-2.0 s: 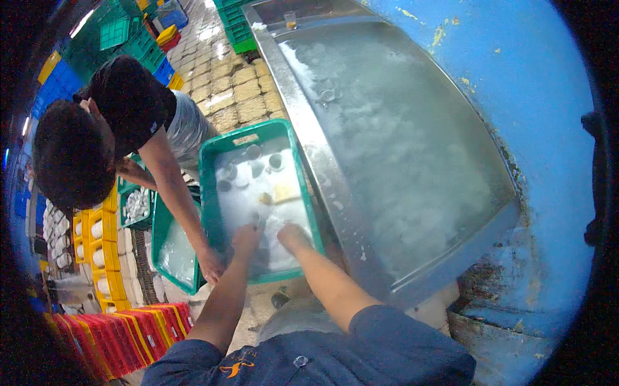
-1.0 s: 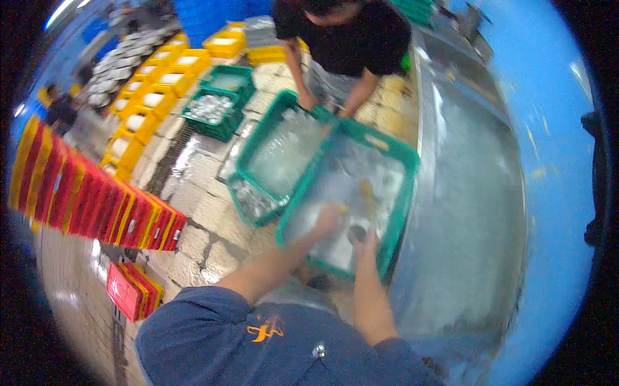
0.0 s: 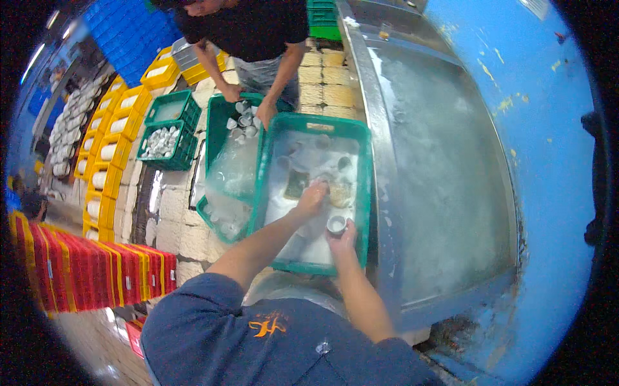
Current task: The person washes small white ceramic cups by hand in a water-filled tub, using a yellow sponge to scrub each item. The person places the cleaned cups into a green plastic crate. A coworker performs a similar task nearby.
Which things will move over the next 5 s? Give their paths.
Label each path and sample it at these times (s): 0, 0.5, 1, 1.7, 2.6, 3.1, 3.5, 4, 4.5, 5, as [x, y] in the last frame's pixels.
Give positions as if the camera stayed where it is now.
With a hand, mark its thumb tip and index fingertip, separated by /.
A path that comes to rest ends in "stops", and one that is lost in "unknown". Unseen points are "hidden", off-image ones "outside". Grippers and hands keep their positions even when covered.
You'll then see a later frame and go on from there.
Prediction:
yellow sponge: [339, 195] [337, 189] [327, 205] [311, 230] [338, 202] [325, 203] [314, 203] [304, 233] [308, 219] [307, 219]
small white cup: [337, 226] [348, 226] [321, 207] [324, 228] [328, 215] [317, 212] [321, 227] [418, 249] [436, 264] hidden
left hand: [324, 201]/[331, 188] [339, 201]/[338, 186] [319, 216]/[318, 212] [322, 212]/[327, 215] [328, 194]/[328, 192] [322, 208]/[322, 204] [320, 194]/[328, 196] [316, 220]/[317, 217] [306, 226]/[306, 219] [316, 214]/[317, 210]
right hand: [351, 219]/[341, 218] [366, 214]/[351, 211] [334, 197]/[316, 203] [339, 224]/[329, 225] [323, 214]/[319, 211] [315, 208]/[318, 205] [331, 212]/[323, 208] [425, 251]/[422, 245] [435, 263]/[441, 263] [332, 211]/[333, 205]

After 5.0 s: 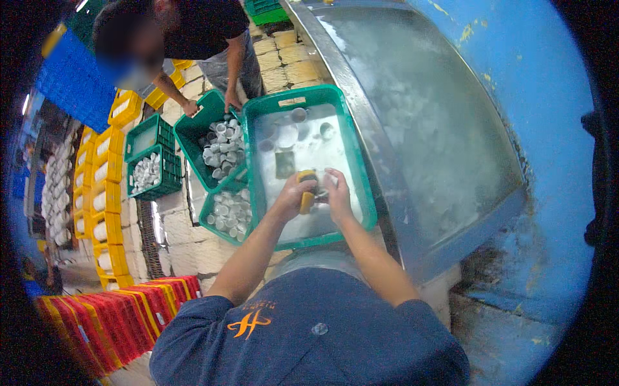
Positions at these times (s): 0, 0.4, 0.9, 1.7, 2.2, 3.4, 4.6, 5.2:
yellow sponge: [307, 191] [300, 188] [320, 169] [318, 171] [317, 172] [337, 187] [295, 180] [312, 179]
small white cup: [323, 185] [331, 182] [338, 169] [317, 166] [337, 197] [402, 177] hidden hidden
left hand: [313, 183]/[313, 179] [300, 190]/[298, 188] [332, 179]/[327, 169] [324, 191]/[319, 183] [317, 169]/[317, 166] [338, 196]/[338, 192] [300, 188]/[294, 181] [313, 184]/[312, 179]
right hand: [327, 176]/[327, 170] [344, 170]/[329, 173] [336, 155]/[327, 156] [313, 146]/[306, 160] [332, 196]/[332, 189] [391, 191]/[395, 179] [330, 189]/[333, 183] [340, 171]/[335, 168]

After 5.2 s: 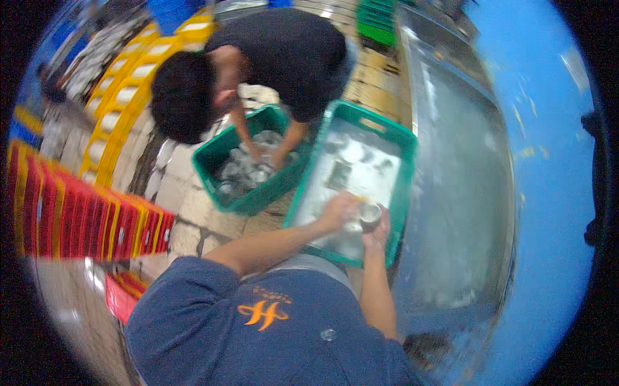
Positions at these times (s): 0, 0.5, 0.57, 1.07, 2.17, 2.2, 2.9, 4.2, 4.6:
yellow sponge: [359, 202] [360, 211] [360, 212] [362, 223] [370, 216] [375, 215] [345, 227] [356, 231] hidden
small white cup: [369, 215] [378, 203] [372, 209] [366, 209] [363, 229] [367, 226] [428, 234] hidden hidden
left hand: [358, 207]/[358, 202] [376, 217]/[377, 209] [369, 222]/[374, 216] [369, 206]/[369, 213] [361, 219]/[366, 212] [369, 222]/[376, 215] [341, 235]/[342, 226] [366, 237]/[368, 229] [326, 232]/[332, 224]
right hand: [384, 209]/[380, 204] [374, 196]/[370, 195] [374, 191]/[367, 193] [380, 200]/[372, 198] [365, 223]/[366, 221] [365, 221]/[366, 220] [420, 244]/[420, 244] [377, 225]/[377, 217] [391, 224]/[379, 219]

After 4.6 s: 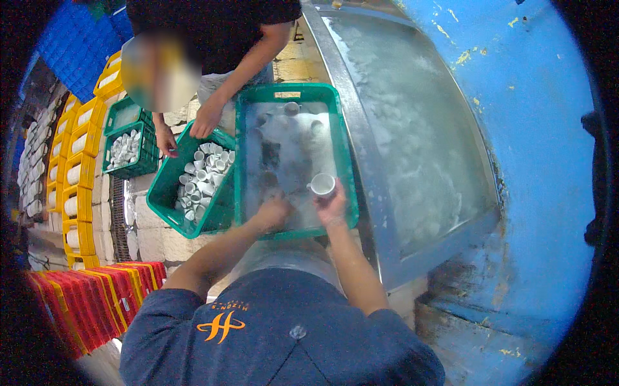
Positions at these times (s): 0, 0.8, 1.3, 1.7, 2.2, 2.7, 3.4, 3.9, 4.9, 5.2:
small white cup: [323, 186] [323, 182] [313, 180] [320, 200] [316, 169] [398, 188] hidden hidden hidden hidden
left hand: [285, 214]/[286, 204] [321, 202]/[325, 194] [308, 191]/[308, 181] [301, 188]/[299, 187] [304, 161]/[315, 161] [302, 210]/[301, 206] [274, 186]/[273, 182] [278, 187]/[278, 186] [311, 197]/[307, 190] [290, 214]/[290, 208]
right hand: [339, 179]/[326, 179] [316, 168]/[318, 181] [323, 170]/[317, 172] [322, 206]/[318, 194] [319, 187]/[315, 183] [391, 198]/[393, 193] [396, 219]/[396, 217] [347, 190]/[346, 185] [314, 174]/[306, 176] [304, 177]/[297, 179]

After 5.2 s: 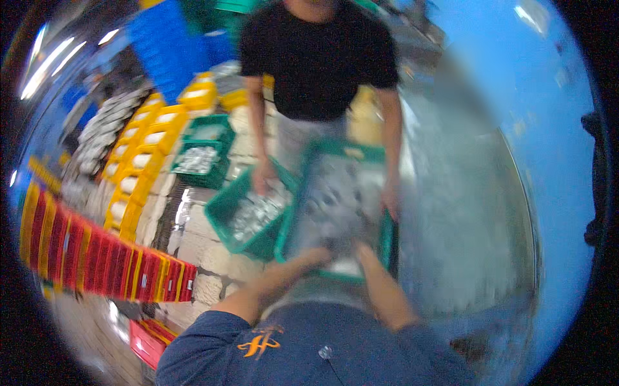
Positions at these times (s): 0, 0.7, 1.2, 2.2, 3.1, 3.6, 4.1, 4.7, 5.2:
yellow sponge: hidden [356, 233] hidden hidden [341, 242] [359, 240] hidden hidden hidden
small white cup: [356, 244] [351, 239] [358, 244] [365, 235] [349, 242] [349, 249] [356, 240] [353, 233] [438, 268]
left hand: [331, 261]/[333, 256] [354, 248]/[358, 236] [354, 253]/[356, 249] [364, 236]/[360, 230] [342, 242]/[350, 233] [349, 243]/[353, 236] [344, 240]/[342, 237] [346, 227]/[353, 226] [331, 271]/[338, 263]
right hand: [353, 232]/[348, 232] [362, 228]/[357, 226] [367, 234]/[360, 233] [364, 219]/[356, 233] [360, 240]/[356, 238] [350, 247]/[349, 243] [353, 253]/[353, 247] [354, 247]/[354, 240] [432, 273]/[434, 270]

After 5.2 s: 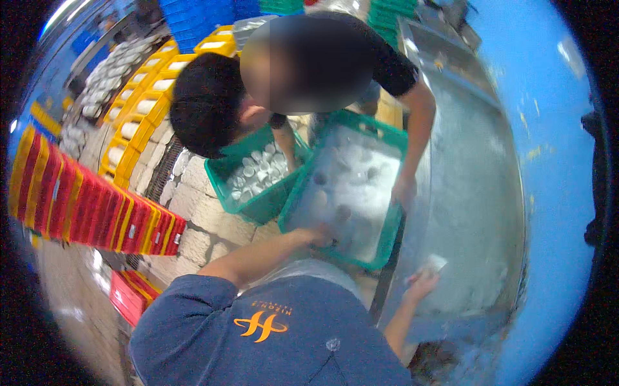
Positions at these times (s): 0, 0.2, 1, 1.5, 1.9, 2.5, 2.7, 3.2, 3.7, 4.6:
small white cup: [434, 264] [436, 286] hidden hidden hidden hidden hidden hidden hidden hidden
small white cup: hidden hidden hidden [366, 233] [372, 228] [366, 217] [362, 220] [360, 223] [358, 224] [360, 209]
left hand: [328, 246]/[336, 239] [328, 244]/[337, 237] [339, 216]/[341, 206] [357, 230]/[363, 228] [333, 230]/[341, 221] [373, 232]/[373, 226] [364, 232]/[364, 225] [358, 224]/[362, 218] [342, 224]/[345, 220] [354, 197]/[357, 193]
right hand: [427, 268]/[429, 265] [434, 287]/[435, 287] [429, 299]/[432, 302] [381, 228]/[371, 225] [387, 222]/[378, 220] [377, 209]/[369, 209] [366, 209]/[355, 213] [374, 218]/[364, 215] [359, 235]/[359, 230] [356, 224]/[354, 216]

